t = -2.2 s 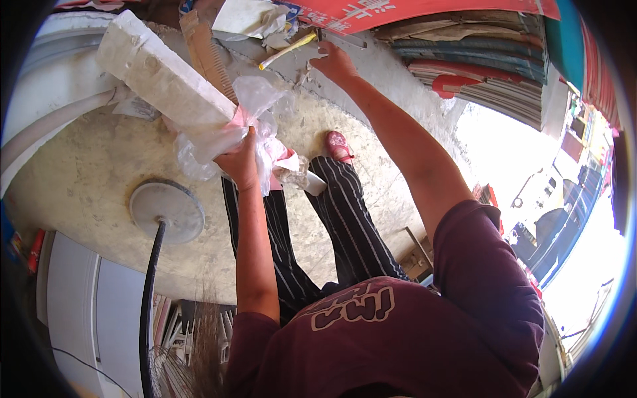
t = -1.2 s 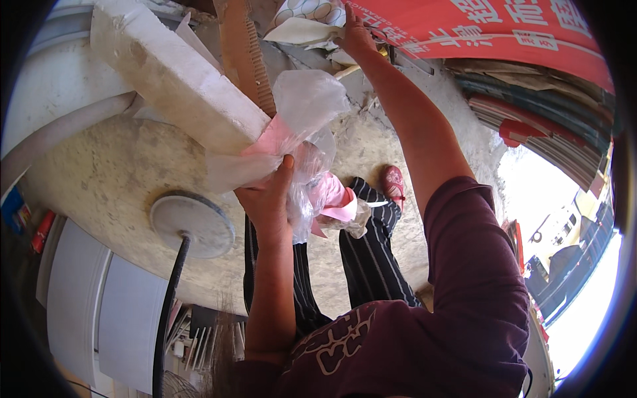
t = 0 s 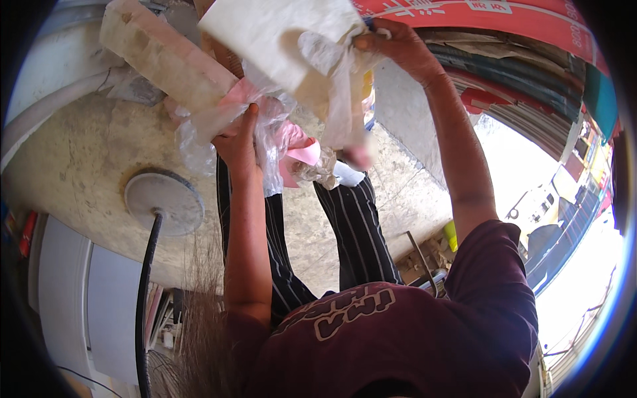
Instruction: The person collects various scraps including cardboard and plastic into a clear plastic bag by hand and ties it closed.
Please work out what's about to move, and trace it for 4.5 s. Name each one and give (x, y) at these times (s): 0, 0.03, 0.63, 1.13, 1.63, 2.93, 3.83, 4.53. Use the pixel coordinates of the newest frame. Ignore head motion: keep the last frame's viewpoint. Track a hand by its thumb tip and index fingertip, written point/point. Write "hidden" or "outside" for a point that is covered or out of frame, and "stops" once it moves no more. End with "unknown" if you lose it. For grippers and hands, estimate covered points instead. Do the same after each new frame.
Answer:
bundle of foam, cardboard and plastic scraps: (227, 99) (226, 101) (239, 93) (255, 95) (259, 101) (244, 119) (258, 115) (260, 106)
white paper sheet with blue snack packet: (294, 50) (280, 55) (255, 75) (253, 71) (247, 90) (222, 96) (271, 79) (281, 132)
tangle of brown straps and plastic: hidden hidden (324, 16) (324, 16) (324, 16) (302, 28) (378, 56) (295, 65)
clear plastic bag: (261, 92) (262, 91) (284, 75) (302, 63) (295, 56) (265, 62) hidden hidden
left hand: (257, 109)/(224, 102) (259, 108)/(225, 101) (250, 105)/(257, 94) (285, 116)/(275, 105) (269, 117)/(271, 108) (246, 128)/(228, 125) (281, 112)/(266, 139) (259, 124)/(270, 109)
right hand: (356, 44)/(348, 31) (347, 51)/(338, 38) (296, 92)/(306, 77) (295, 113)/(293, 85) (283, 129)/(270, 108) (299, 34)/(314, 18) (390, 76)/(390, 61) (315, 125)/(321, 113)

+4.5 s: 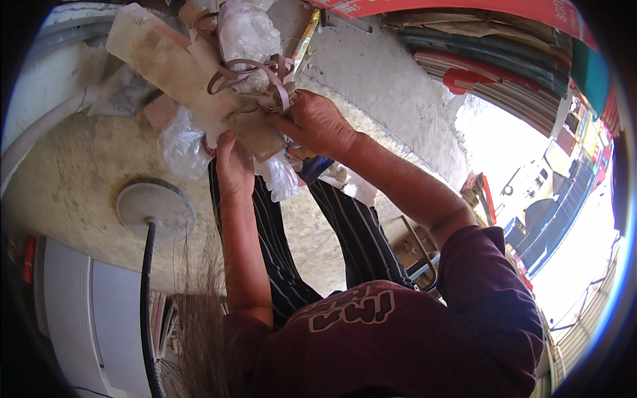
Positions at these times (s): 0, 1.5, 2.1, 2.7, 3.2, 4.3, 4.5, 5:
bundle of foam, cardboard and plastic scraps: (224, 111) (202, 106) (184, 126) (204, 123) (212, 114) (226, 107) (223, 106) (220, 111)
white paper sheet with blue snack packet: (249, 134) (178, 93) (141, 117) hidden hidden hidden hidden hidden
tangle of brown straps and plastic: (251, 68) (191, 125) (180, 141) (196, 140) (201, 126) (197, 117) (187, 124) (181, 128)
long yellow snack wrapper: (307, 36) (307, 36) (308, 48) (297, 57) (310, 55) (222, 127) (207, 130) (242, 135)
clear plastic bag: hidden (238, 65) (217, 80) (231, 84) (244, 77) (267, 66) (268, 66) (257, 65)
left hand: (223, 131)/(236, 112) (205, 137)/(209, 122) (189, 153)/(187, 140) (209, 159)/(207, 148) (219, 133)/(214, 124) (254, 132)/(241, 116) (245, 127)/(239, 109) (237, 132)/(229, 115)
right hand: (278, 126)/(285, 113) (309, 41)/(332, 24) (308, 42)/(318, 33) (297, 55)/(293, 47) (307, 56)/(311, 50) (256, 130)/(245, 87) (253, 139)/(236, 96) (265, 128)/(252, 103)

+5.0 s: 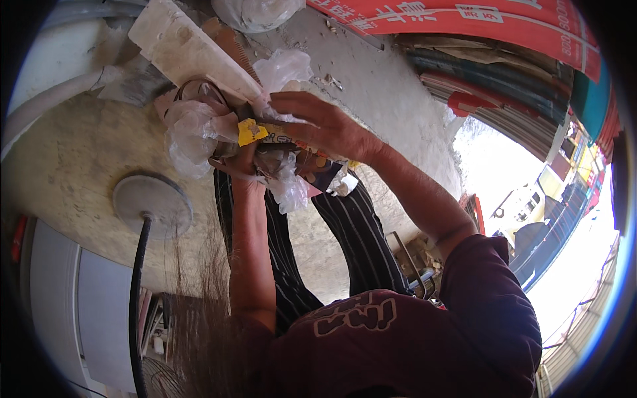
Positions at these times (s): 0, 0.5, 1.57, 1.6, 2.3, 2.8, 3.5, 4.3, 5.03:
bundle of foam, cardboard and plastic scraps: (244, 109) (261, 143) (467, 280) (475, 263) (480, 346) (425, 305) (439, 332) (396, 373) outside
tangle of brown straps and plastic: (201, 121) (200, 153) hidden hidden hidden hidden hidden hidden hidden
long yellow snack wrapper: (279, 135) (287, 212) (477, 242) (480, 232) (466, 318) (441, 312) (445, 327) (328, 386) outside
clear plastic bag: (283, 70) (303, 108) hidden hidden outside (369, 333) (379, 377) (448, 369) (392, 363)
left hand: (256, 132)/(249, 115) (267, 192)/(267, 181) (501, 306)/(477, 199) (506, 300)/(474, 181) (486, 325)/(495, 328) (428, 315)/(433, 311) (437, 332)/(458, 325) outside/(366, 393) outside
right hand: (291, 132)/(278, 106) (324, 103)/(273, 120) unknown

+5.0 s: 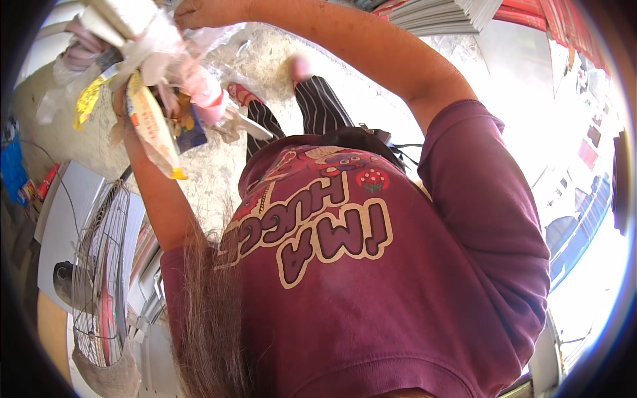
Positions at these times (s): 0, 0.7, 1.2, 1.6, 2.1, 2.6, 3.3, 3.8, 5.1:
bundle of foam, cardboard and plastic scraps: (154, 65) (146, 90) (171, 69) (180, 64) (164, 61) (181, 91) (190, 99) (191, 97) (198, 105)
tangle of brown straps and plastic: (85, 52) (98, 103) (138, 47) (142, 48) (128, 75) (145, 106) (165, 113) (166, 117) (171, 123)
long yellow snack wrapper: (137, 104) (148, 105) (158, 62) (159, 66) (150, 87) (182, 86) (194, 99) (192, 95) (205, 102)
clear plastic bag: (194, 45) (212, 66) stops
left hand: (124, 82)/(146, 60) (129, 106)/(141, 88) (175, 69)/(164, 63) (177, 84)/(170, 76) (156, 93)/(162, 80) (164, 105)/(175, 92) (183, 111)/(194, 95) (184, 110)/(191, 93) (189, 118)/(197, 107)
right hand: (174, 31)/(172, 26) (196, 38)/(195, 34) (167, 76)/(169, 67) (170, 84)/(168, 78) (165, 98)/(162, 93) (230, 24)/(228, 23) (260, 53)/(259, 51) (252, 30)/(251, 27) (247, 53)/(243, 50)

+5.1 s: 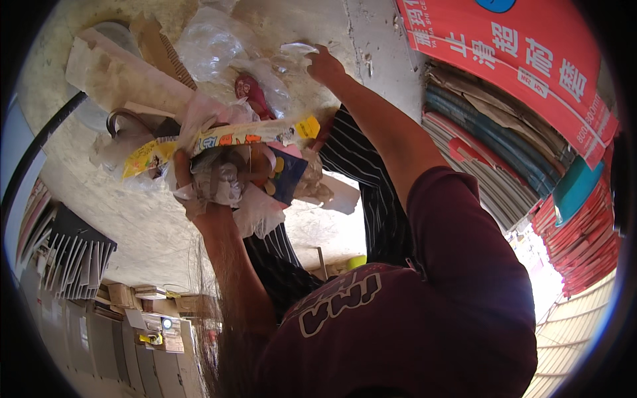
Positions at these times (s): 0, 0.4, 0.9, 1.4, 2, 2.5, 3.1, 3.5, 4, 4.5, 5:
bundle of foam, cardboard and plastic scraps: (204, 134) (207, 119) (232, 95) (282, 64) (275, 64) (254, 45) (276, 68) (271, 71) (284, 71) (265, 58) (323, 72)
tangle of brown straps and plastic: (127, 139) (125, 122) (167, 91) (217, 59) (201, 52) (178, 30) (204, 59) (197, 64) (212, 57) (235, 53) (314, 52)
long yellow snack wrapper: (224, 139) (230, 137) (244, 100) (258, 85) (314, 96) (287, 88) (309, 99) (304, 102) (319, 95) (260, 78) (340, 76)
stuffed whitish plastic bag: outside outside outside outside outside outside (349, 15) (332, 23) (374, 32) (334, 52) (387, 82)
small silvery plastic scrap: (297, 48) (323, 46) (236, 87) (249, 82) (261, 77) (233, 78) (255, 90) (250, 98) (266, 83) hidden hidden
left hand: (174, 158)/(198, 133) (178, 153)/(190, 120) (223, 113)/(226, 103) (281, 102)/(271, 87) (266, 84)/(258, 77) (256, 74)/(250, 66) (278, 81)/(265, 72) (268, 97)/(251, 87) (290, 88)/(264, 78) (292, 91)/(271, 86) (369, 123)/(332, 86)
right hand: (309, 67)/(306, 56) (310, 64)/(313, 56) (264, 90)/(253, 79) (301, 107)/(295, 84) outside outside (341, 46)/(349, 32) (328, 36)/(365, 30) (389, 34)/(386, 30) (352, 100)/(357, 63) (360, 126)/(362, 91)

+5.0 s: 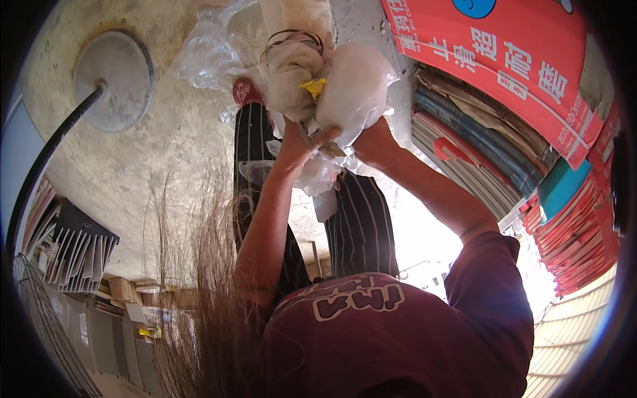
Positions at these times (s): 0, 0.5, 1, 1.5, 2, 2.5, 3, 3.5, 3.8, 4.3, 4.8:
bundle of foam, cardboard and plastic scraps: (299, 85) (249, 76) (186, 130) (167, 163) (185, 154) (199, 118) (205, 106) (243, 118) (317, 151) hidden hidden
tangle of brown straps and plastic: (291, 68) (212, 93) (140, 171) (139, 165) (139, 159) (138, 153) (141, 124) (153, 128) (196, 123) hidden hidden
long yellow snack wrapper: (314, 88) (233, 120) (163, 179) (146, 214) (167, 201) (156, 169) (175, 160) (187, 151) (258, 170) hidden hidden
clear plastic bag: (211, 55) (211, 55) (211, 55) (211, 55) (264, 79) (318, 74) (439, 125) (554, 285) hidden hidden hidden
stuffed whitish plastic bag: (353, 92) (291, 97) (226, 128) (201, 154) (222, 150) (239, 124) (281, 146) (348, 158) (445, 219) (574, 336) hidden
left hand: (337, 128)/(309, 95) (271, 124)/(263, 112) (196, 163)/(199, 149) (176, 192)/(179, 177) (208, 181)/(198, 171) (205, 157)/(201, 142) (230, 151)/(237, 136) (247, 160)/(248, 138) (351, 201)/(294, 145) (504, 354)/(534, 364) unknown
right hand: (331, 130)/(334, 99) (293, 145)/(285, 125) (294, 68)/(292, 54) (255, 86)/(268, 65) (297, 102)/(300, 101) (316, 102)/(319, 100) (353, 132)/(353, 121) (472, 162)/(462, 145) (527, 271)/(531, 247) outside/(525, 365) unknown

